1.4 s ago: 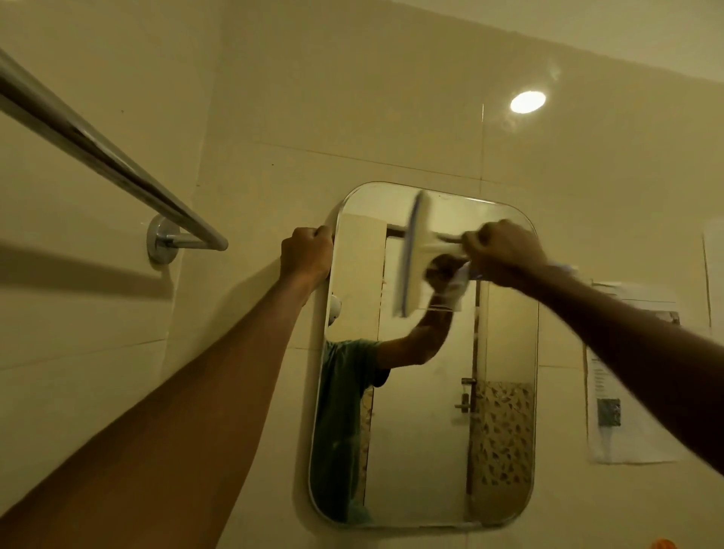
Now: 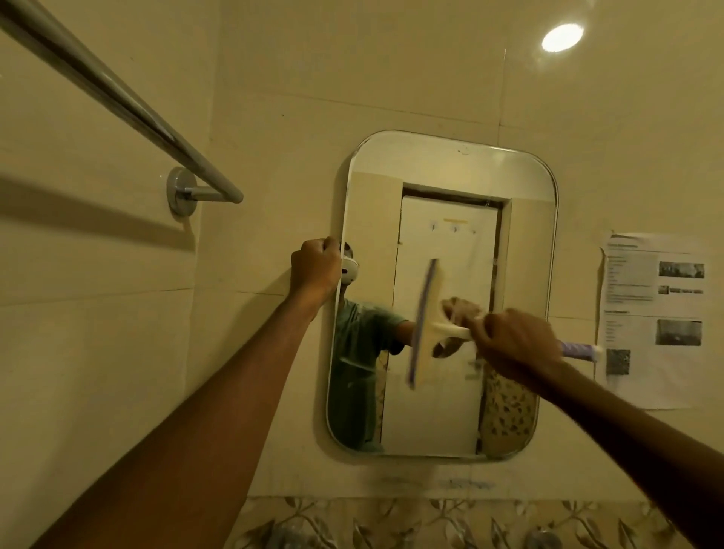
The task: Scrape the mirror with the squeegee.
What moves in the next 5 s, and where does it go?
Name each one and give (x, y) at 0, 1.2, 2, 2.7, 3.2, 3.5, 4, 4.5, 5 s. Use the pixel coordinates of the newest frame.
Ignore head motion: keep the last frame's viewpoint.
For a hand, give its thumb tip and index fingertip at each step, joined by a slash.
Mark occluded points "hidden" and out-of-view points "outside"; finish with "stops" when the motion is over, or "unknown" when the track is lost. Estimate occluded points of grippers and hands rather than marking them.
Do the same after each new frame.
white squeegee with purple striped handle: (458, 332) (471, 371) (492, 432) (453, 363) (420, 166) (403, 249) (422, 288) (395, 451) (389, 430)
left hand: (329, 237)/(344, 254) (324, 280)/(340, 297) (325, 282)/(338, 299) (325, 278)/(340, 294) (305, 273)/(335, 293) (304, 273)/(342, 293) (304, 269)/(343, 296) (313, 274)/(340, 293) (316, 271)/(337, 291)
right hand: (465, 316)/(477, 330) (482, 349)/(491, 371) (498, 411)/(516, 442) (455, 348)/(463, 396) (415, 143)/(414, 161) (390, 256)/(389, 264) (419, 286)/(410, 305) (385, 458)/(379, 470) (376, 446)/(378, 450)

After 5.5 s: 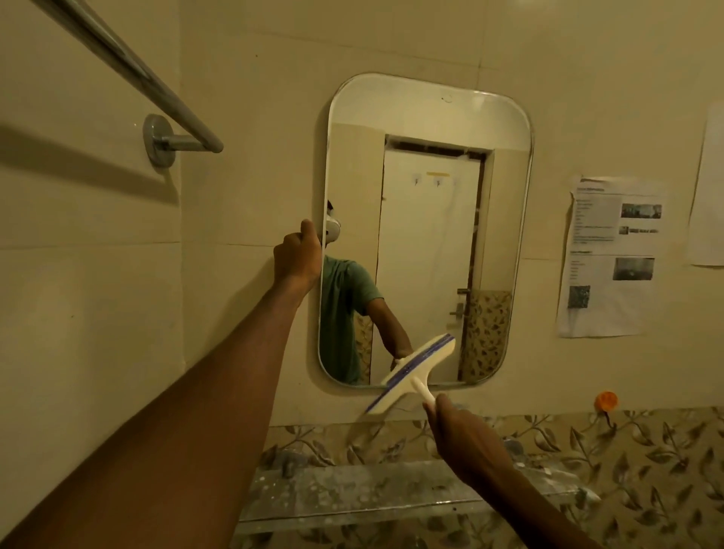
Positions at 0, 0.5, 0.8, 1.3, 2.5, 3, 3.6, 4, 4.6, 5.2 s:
white squeegee with purple striped handle: (425, 393) (505, 207) (522, 135) (510, 127) (504, 197) (503, 224) (455, 156) (471, 209) (488, 265) (497, 301)
left hand: (308, 219)/(325, 244) (320, 225)/(319, 244) (317, 223)/(313, 230) (324, 153)/(327, 184) (306, 149)/(322, 196) (315, 158)/(321, 189) (309, 161)/(322, 197) (308, 165)/(321, 199) (311, 172)/(323, 204) (312, 173)/(320, 203)
right hand: (422, 408)/(429, 414) (505, 202)/(492, 229) (521, 119)/(505, 145) (504, 116)/(493, 139) (498, 186)/(490, 216) (497, 217)/(484, 245) (447, 151)/(442, 181) (465, 195)/(466, 230) (481, 259)/(473, 291) (494, 293)/(477, 318)

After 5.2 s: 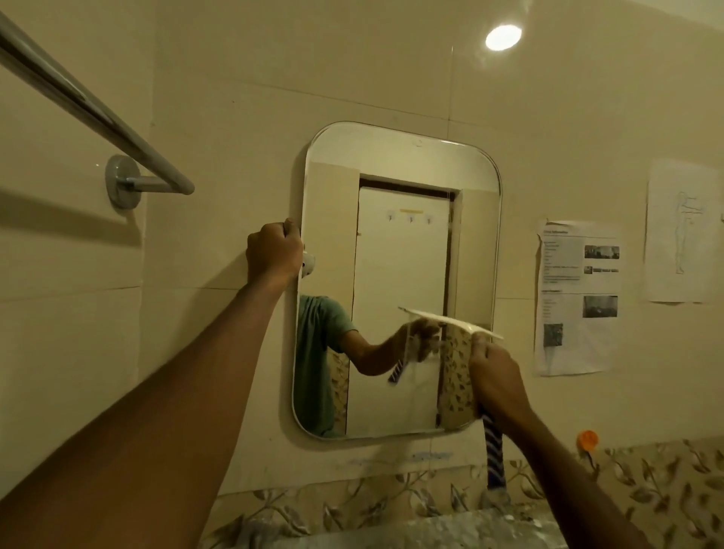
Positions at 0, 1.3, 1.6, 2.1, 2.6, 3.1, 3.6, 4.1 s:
white squeegee with purple striped handle: (477, 342) (439, 369) (479, 298) (483, 330) (450, 386) (412, 394) (443, 364) (478, 345)
left hand: (288, 213)/(296, 242) (288, 244)/(295, 267) (286, 259)/(293, 285) (287, 267)/(291, 293) (286, 271)/(292, 294) (287, 274)/(294, 297) (287, 285)/(293, 305) (287, 298)/(293, 319)
right hand: (474, 333)/(458, 360) (434, 366)/(427, 393) (475, 292)/(468, 325) (480, 327)/(465, 354) (450, 382)/(434, 409) (406, 396)/(397, 416) (442, 366)/(428, 389) (475, 338)/(459, 363)

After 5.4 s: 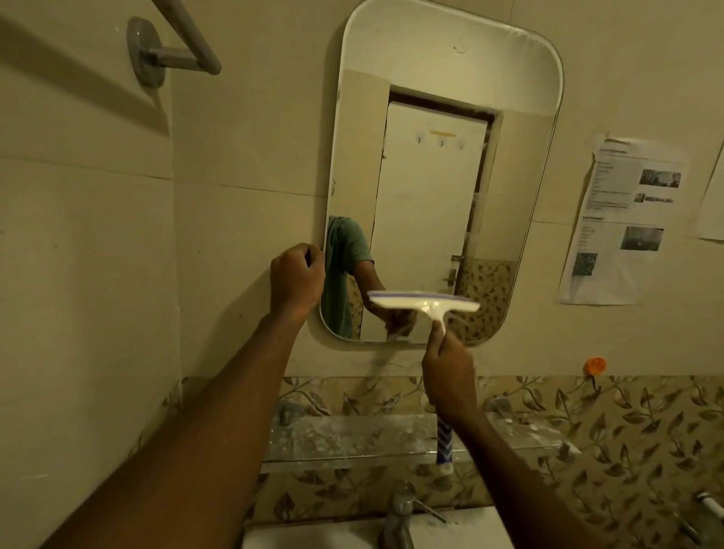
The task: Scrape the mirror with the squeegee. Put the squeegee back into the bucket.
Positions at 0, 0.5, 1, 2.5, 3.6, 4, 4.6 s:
white squeegee with purple striped handle: (438, 323) (425, 330) (370, 329) (510, 364) outside outside outside
left hand: (315, 245)/(320, 267) (314, 252)/(321, 272) (314, 253)/(323, 271) (329, 267)/(326, 270) (654, 498)/(628, 463) outside outside
right hand: (436, 325)/(421, 348) (420, 333)/(409, 356) (371, 335)/(389, 339) (515, 365)/(526, 385) outside outside outside

